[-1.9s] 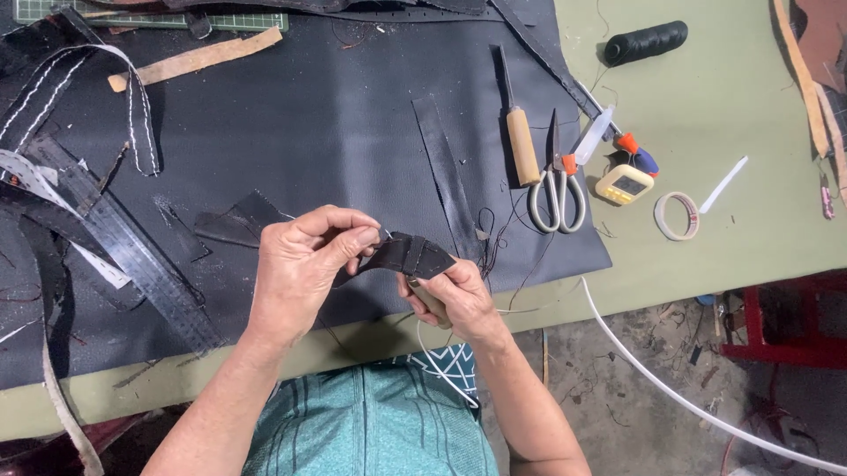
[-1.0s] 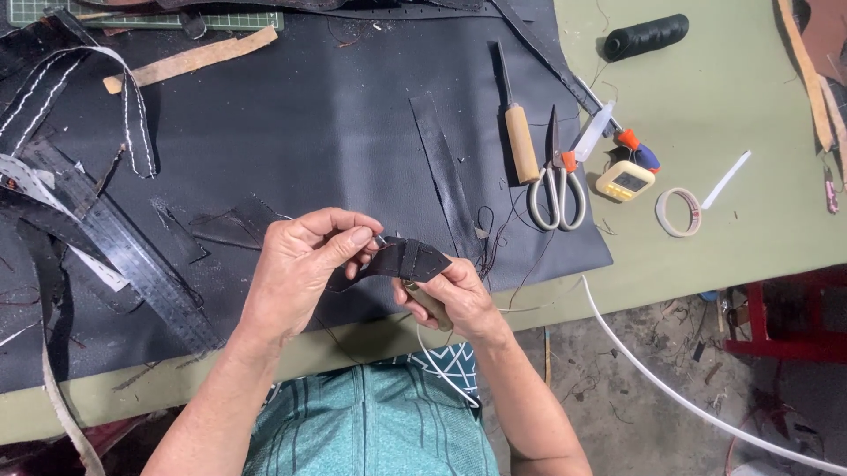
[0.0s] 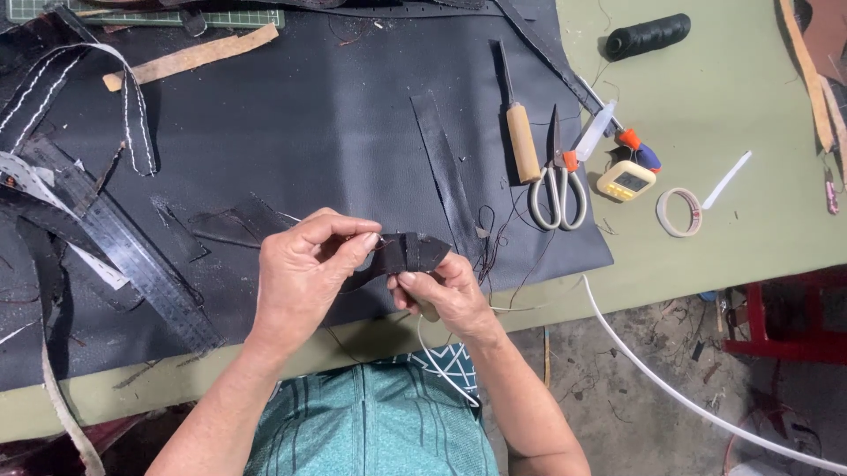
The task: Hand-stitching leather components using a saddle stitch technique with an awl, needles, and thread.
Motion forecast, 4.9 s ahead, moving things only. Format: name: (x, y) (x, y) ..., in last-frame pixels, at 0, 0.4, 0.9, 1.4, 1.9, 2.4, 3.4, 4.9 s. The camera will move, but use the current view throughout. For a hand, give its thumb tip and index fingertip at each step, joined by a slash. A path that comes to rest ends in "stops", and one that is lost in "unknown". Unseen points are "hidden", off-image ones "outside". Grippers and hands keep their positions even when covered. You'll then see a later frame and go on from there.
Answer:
black leather strap with pointed tip: (392, 254) (393, 250) (394, 250) (377, 227) (347, 190) (341, 209) (336, 210) (393, 254)
awl with wooden handle: (425, 304) (424, 307) (426, 311) (411, 282) (405, 275) (409, 272) (391, 199) (391, 199)
left hand: (374, 239)/(379, 227) (374, 233)/(380, 226) (372, 235)/(380, 236) (366, 226)/(369, 217) (343, 208)/(348, 219) (325, 185)/(331, 205) (324, 191)/(326, 204) (372, 242)/(388, 221)
right hand: (406, 280)/(397, 270) (407, 273)/(393, 266) (409, 279)/(396, 261) (396, 257)/(374, 240) (392, 253)/(369, 207) (399, 245)/(378, 196) (356, 206)/(354, 189) (439, 234)/(433, 241)

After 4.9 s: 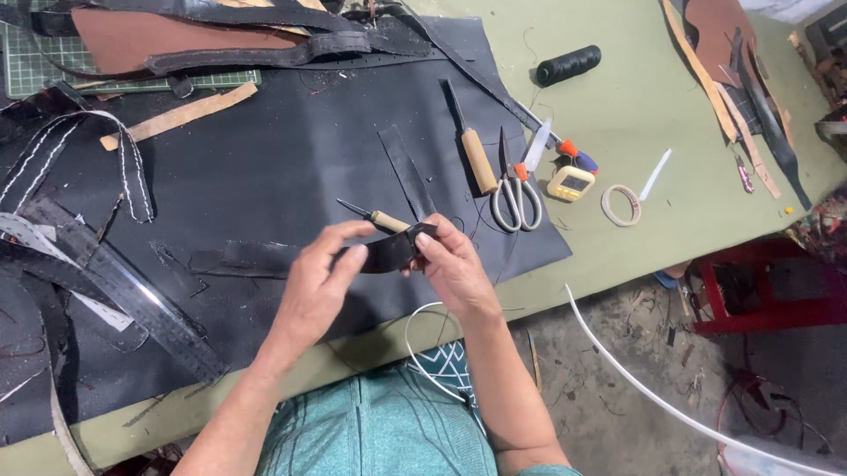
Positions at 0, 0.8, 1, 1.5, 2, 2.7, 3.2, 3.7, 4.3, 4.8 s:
black leather strap with pointed tip: (380, 255) (378, 247) (363, 238) (339, 229) (348, 232) (349, 233) (350, 234) (349, 234) (354, 232) (339, 247)
awl with wooden handle: (379, 219) (379, 219) (366, 204) (399, 214) (374, 236) (370, 238) (381, 246) (380, 246) (376, 235) (362, 236)
left hand: (361, 245)/(373, 228) (368, 247)/(369, 243) (351, 240)/(352, 235) (329, 230)/(326, 222) (339, 234)/(335, 224) (339, 238)/(335, 228) (343, 238)/(337, 226) (349, 237)/(339, 224) (343, 241)/(342, 227) (331, 239)/(334, 232)
right hand: (417, 235)/(412, 242) (409, 222)/(399, 231) (390, 223)/(390, 203) (401, 236)/(392, 216) (386, 269)/(369, 244) (387, 269)/(369, 244) (385, 272)/(367, 245) (387, 272)/(372, 245) (388, 270)/(371, 245) (375, 263)/(358, 246)

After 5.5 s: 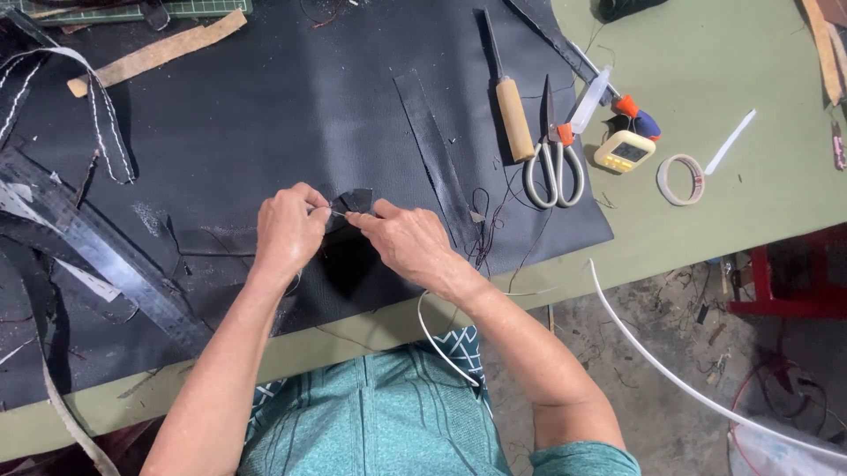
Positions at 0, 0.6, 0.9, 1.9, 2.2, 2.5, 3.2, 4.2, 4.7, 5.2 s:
black leather strap with pointed tip: (339, 216) (329, 218) (323, 216) (347, 227) (350, 230) (352, 232) (355, 223) (353, 227) (343, 219) (349, 200)
awl with wooden handle: (347, 217) (360, 217) (374, 205) (381, 228) (376, 231) (377, 233) (373, 227) (363, 216) (386, 253) (354, 213)
left hand: (323, 212)/(325, 208) (318, 209)/(320, 202) (314, 209)/(314, 198) (334, 224)/(340, 212) (336, 226)/(342, 216) (335, 226)/(341, 215) (334, 214)/(341, 212) (346, 207)/(348, 207) (336, 204)/(342, 206) (332, 208)/(339, 208)
right hand: (365, 227)/(352, 218) (366, 226)/(360, 215) (385, 211)/(379, 213) (388, 231)/(392, 244) (383, 233)/(388, 246) (384, 234)/(390, 246) (380, 230)/(390, 243) (377, 224)/(364, 233) (365, 222)/(354, 236) (382, 225)/(362, 217)

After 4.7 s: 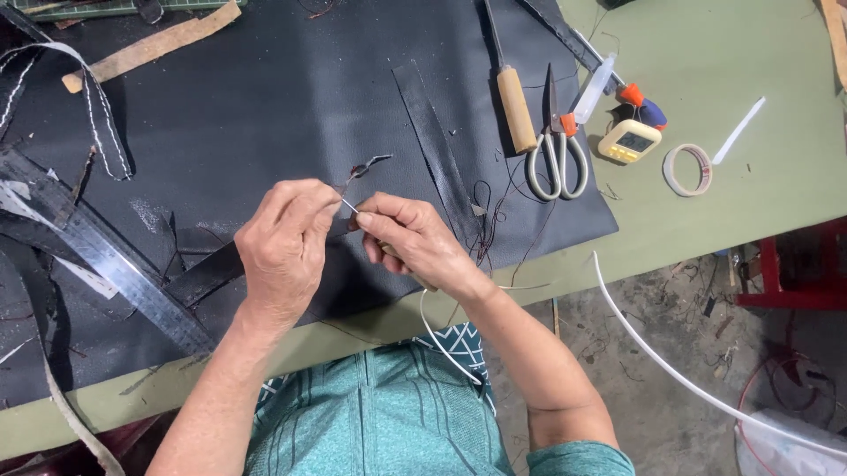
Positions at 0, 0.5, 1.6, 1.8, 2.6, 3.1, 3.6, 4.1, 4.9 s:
black leather strap with pointed tip: (339, 212) (345, 192) (343, 182) (334, 185) (340, 174) (343, 177) (349, 201) (358, 217) (351, 214)
awl with wooden handle: (384, 246) (350, 205) (381, 234) (356, 202) (395, 234) (390, 242) (383, 238) (370, 230) (361, 226)
left hand: (331, 196)/(338, 198) (328, 201)/(335, 200) (329, 181)/(331, 184) (326, 178)/(320, 177) (330, 179)/(335, 181) (330, 179)/(336, 183) (346, 198)/(345, 198) (350, 220)/(353, 225) (344, 222)/(341, 218)
right hand: (362, 214)/(351, 229) (380, 218)/(359, 209) (353, 196)/(348, 211) (352, 203)/(346, 224) (362, 203)/(350, 208) (357, 204)/(344, 208) (371, 251)/(357, 221) (396, 260)/(372, 228) (382, 257)/(365, 225)

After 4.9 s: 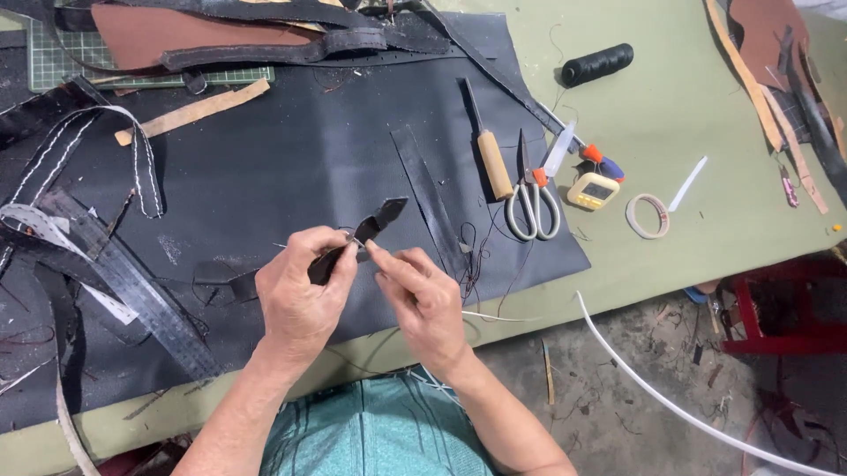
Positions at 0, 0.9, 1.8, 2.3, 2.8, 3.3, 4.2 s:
black leather strap with pointed tip: (357, 237) (375, 235) (379, 230) (371, 235) stops
awl with wooden handle: (365, 247) (387, 272) (389, 267) (384, 252) (379, 249) (373, 247) (396, 266)
left hand: (351, 244)/(349, 239) (363, 239)/(373, 237) (373, 240)/(383, 230) (361, 236)/(360, 232) (358, 239)/(371, 240) stops
right hand: (381, 275)/(368, 246) (385, 284)/(369, 259) (392, 277)/(380, 248) (393, 274)/(385, 244) (396, 273)/(379, 251) (389, 274)/(372, 247) (393, 262)/(374, 253)

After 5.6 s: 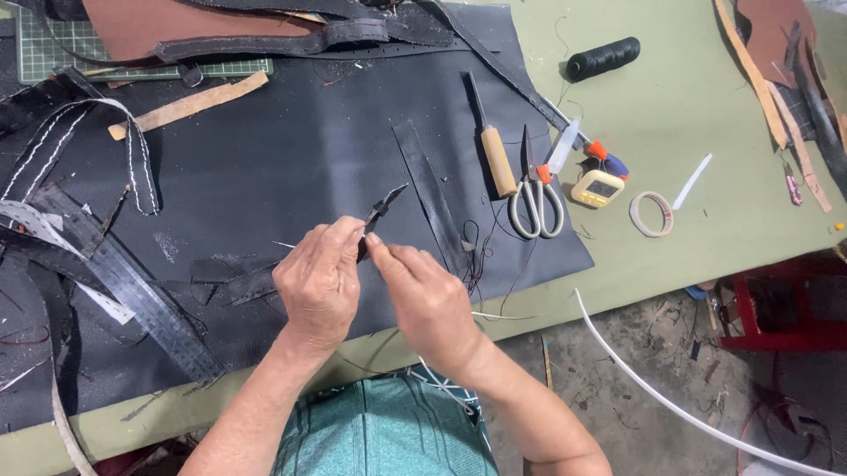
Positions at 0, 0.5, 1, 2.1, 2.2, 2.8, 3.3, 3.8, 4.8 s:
black leather strap with pointed tip: (368, 227) (383, 225) (387, 222) (381, 260) (381, 261) (376, 259) (373, 260) (367, 269) (361, 274)
awl with wooden handle: (367, 242) (406, 271) (412, 275) (426, 278) (425, 278) (419, 282) (416, 281) (412, 288) (414, 300)
left hand: (356, 228)/(364, 224) (377, 235)/(381, 224) (377, 229)/(381, 227) (367, 233)/(366, 230) (362, 232)/(359, 228) (353, 224)/(363, 220) (362, 225)/(372, 223) (369, 229)/(378, 228) (373, 254)/(373, 246)
right hand: (388, 265)/(368, 244) (405, 262)/(386, 232) (404, 266)/(392, 232) (420, 258)/(408, 219) (419, 259)/(406, 220) (410, 264)/(398, 227) (409, 266)/(394, 231) (403, 270)/(385, 236) (409, 283)/(387, 253)

